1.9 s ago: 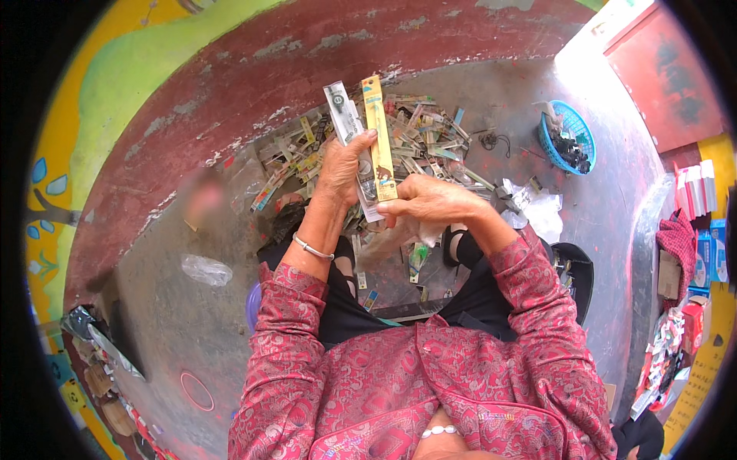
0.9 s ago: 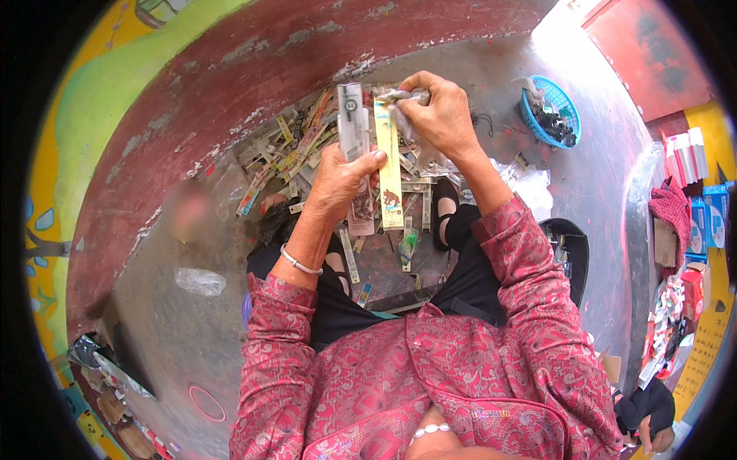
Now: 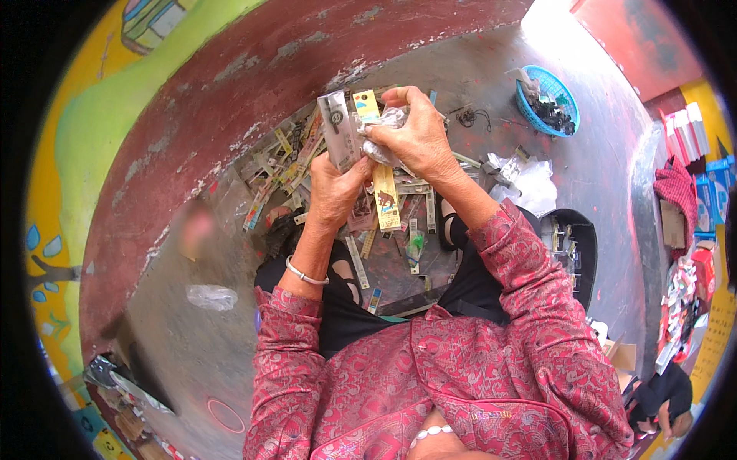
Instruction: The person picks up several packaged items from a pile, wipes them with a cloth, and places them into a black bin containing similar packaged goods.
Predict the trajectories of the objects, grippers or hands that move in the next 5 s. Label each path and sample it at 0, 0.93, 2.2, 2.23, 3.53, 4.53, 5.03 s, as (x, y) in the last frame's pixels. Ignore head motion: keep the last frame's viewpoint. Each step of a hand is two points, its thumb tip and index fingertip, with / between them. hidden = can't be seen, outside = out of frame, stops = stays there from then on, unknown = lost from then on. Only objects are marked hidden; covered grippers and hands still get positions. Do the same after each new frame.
bunch of narrow yellow and white refill packets: (363, 159) (355, 157) (310, 163) (311, 163) (323, 161) (350, 168) (360, 178)
grey-white wiping cloth: (386, 132) (379, 143) (417, 188) (415, 190) (394, 202) (362, 142) (417, 152)
left hand: (372, 157)/(374, 152) (360, 148)/(361, 144) (298, 133)/(304, 131) (299, 132)/(306, 130) (283, 135)/(338, 122) (316, 132)/(360, 133) (382, 173)/(387, 142)
right hand: (375, 128)/(387, 105) (368, 136)/(365, 123) (372, 178)/(381, 183) (372, 180)/(379, 184) (354, 177)/(365, 186) (366, 153)/(367, 145) (421, 83)/(424, 71)

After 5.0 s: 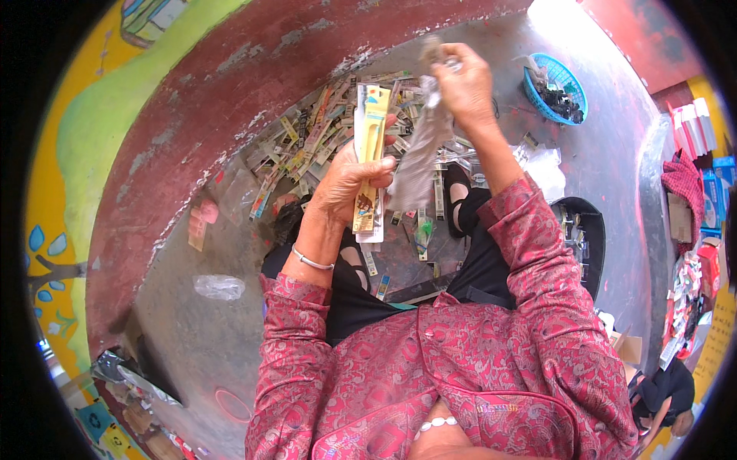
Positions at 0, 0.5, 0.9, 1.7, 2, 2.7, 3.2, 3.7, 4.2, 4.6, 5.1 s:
bunch of narrow yellow and white refill packets: (370, 161) (377, 185) (324, 155) (334, 129) (342, 137) (289, 146) (323, 125) (399, 118) (577, 173) (569, 217) (529, 191)
grey-white wiping cloth: (426, 136) (396, 95) (406, 196) (417, 196) (407, 132) (412, 89) (385, 127) stops
translucent plastic bag: hidden hidden hidden hidden hidden hidden hidden (526, 208) (526, 208) (526, 208) (526, 180)
left hand: (392, 155)/(396, 125) (382, 146)/(398, 137) (285, 115)/(307, 103) (351, 129)/(355, 113) (345, 137)/(362, 110) (286, 129)/(292, 115) (320, 114)/(334, 102) (384, 125)/(395, 133) (483, 154)/(485, 154) (512, 195)/(525, 190) (512, 175)/(514, 168)
right hand: (430, 67)/(433, 55) (408, 74)/(404, 75) (364, 167)/(373, 185) (367, 172)/(391, 170) (401, 74)/(399, 91) (402, 45)/(397, 50) (370, 111)/(369, 97) (396, 115)/(379, 124) (582, 161)/(571, 165) (570, 207)/(562, 208) (523, 182)/(520, 182)

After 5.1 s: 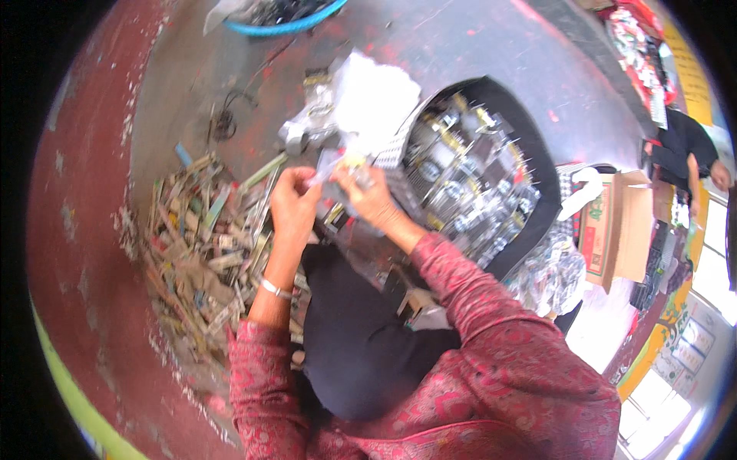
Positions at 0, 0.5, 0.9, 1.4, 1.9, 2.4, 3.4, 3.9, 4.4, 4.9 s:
bunch of narrow yellow and white refill packets: (356, 172) (363, 196) (401, 153) (351, 188) (352, 178) (351, 177) hidden hidden hidden hidden
translucent plastic bag: (336, 172) (336, 176) (347, 198) (335, 198) (345, 199) (343, 196) (287, 254) stops
wide clear pack of black pen refills: (335, 214) (335, 214) (335, 214) (335, 214) (335, 214) (335, 214) (335, 214) (335, 214) (300, 194) (286, 209)
left hand: (316, 186)/(310, 173) (311, 185)/(319, 174) (316, 211)/(332, 195) (318, 202)/(325, 167) (319, 197)/(330, 163) (315, 184)/(335, 151) (228, 426)/(214, 403) (222, 447)/(209, 424) (224, 440)/(213, 419) (224, 433)/(215, 415)
right hand: (336, 176)/(335, 174) (346, 193)/(346, 190) (385, 137)/(377, 138) (340, 195)/(340, 192) (353, 196)/(365, 182) (357, 185)/(363, 184) (364, 217)/(364, 216) (352, 206)/(357, 205) (340, 189)/(342, 187) (317, 188)/(322, 186)

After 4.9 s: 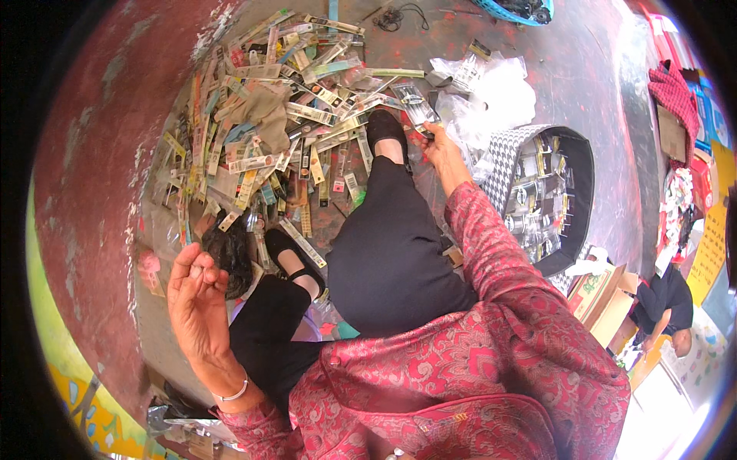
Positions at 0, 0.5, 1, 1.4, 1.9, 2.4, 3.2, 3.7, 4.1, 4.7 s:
grey-white wiping cloth: (265, 113) (265, 113) (265, 113) (265, 113) (265, 113) (265, 113) (262, 122) (265, 103) (114, 254) (105, 183)
wide clear pack of black pen refills: (416, 110) (330, 84) (118, 296) (128, 286) (122, 389) (154, 430) (131, 340) (112, 367) (167, 428) (172, 367)
left hand: (194, 273)/(193, 245) (171, 243)/(177, 210) (98, 260)/(97, 201) (110, 257)/(109, 235) (137, 300)/(136, 228) (152, 330)/(149, 265) (134, 301)/(126, 265) (144, 289)/(122, 233) (170, 302)/(133, 235) (131, 253)/(137, 206)
right hand: (424, 121)/(426, 123) (393, 97)/(389, 92) (136, 235)/(149, 234) (296, 97)/(297, 76) (162, 68)/(151, 75) (212, 31)/(217, 14) (264, 103)/(262, 98) (265, 97)/(262, 95) (123, 256)/(98, 241) (116, 197)/(108, 158)

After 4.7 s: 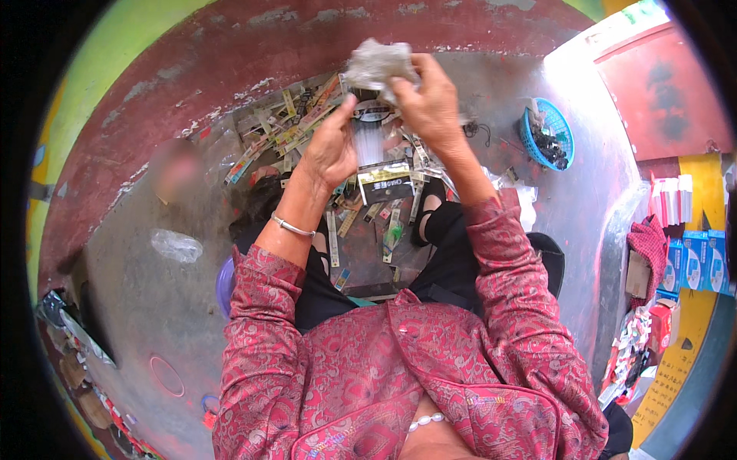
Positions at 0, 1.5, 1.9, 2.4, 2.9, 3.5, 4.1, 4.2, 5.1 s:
grey-white wiping cloth: (381, 67) (386, 154) (435, 154) (375, 122) (441, 97) (343, 207) (406, 199) (409, 195) (391, 101)
wide clear pack of black pen refills: (378, 144) (365, 97) (354, 118) (373, 148) (378, 159) (339, 125) (353, 110) (357, 112) (369, 134)
left hand: (354, 100)/(378, 92) (309, 80)/(340, 74) (329, 82)/(364, 79) (350, 96)/(382, 95) (366, 111)/(401, 114) (311, 87)/(345, 73) (347, 99)/(367, 82) (353, 101)/(369, 83) (378, 135)/(382, 115)
right hand: (400, 80)/(405, 66) (399, 124)/(393, 120) (382, 163)/(376, 144) (389, 109)/(391, 103) (451, 60)/(453, 63) (357, 223)/(359, 215) (370, 143)/(370, 158) (370, 144)/(371, 160) (384, 114)/(394, 110)

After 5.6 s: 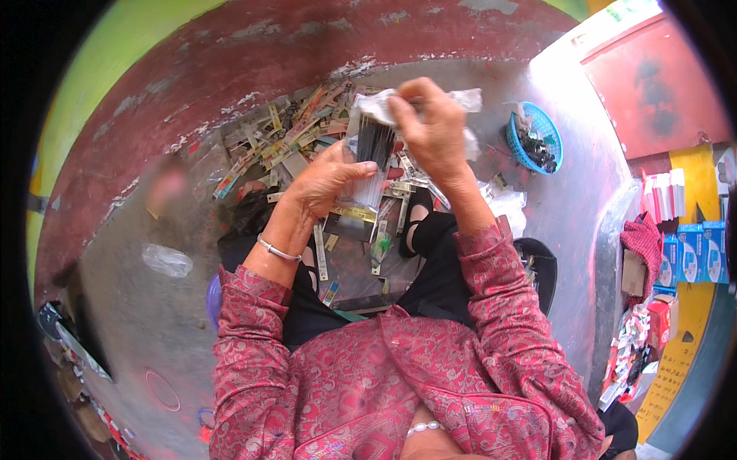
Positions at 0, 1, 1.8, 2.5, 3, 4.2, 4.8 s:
grey-white wiping cloth: (420, 112) (455, 101) (398, 143) (388, 174) (390, 189) (391, 189) (399, 94)
wide clear pack of black pen refills: (365, 170) (356, 164) (334, 144) (343, 176) (342, 172) (362, 151) (376, 175)
left hand: (379, 166)/(385, 141) (359, 141)/(376, 126) (305, 113)/(343, 105) (335, 122)/(345, 122) (322, 122)/(330, 121) (368, 169)/(380, 135) (379, 190)/(397, 132)
right hand: (395, 100)/(402, 98) (464, 82)/(464, 84) (399, 111)/(399, 133) (374, 141)/(387, 159) (382, 171)/(383, 170) (377, 140)/(376, 158) (411, 94)/(416, 92)

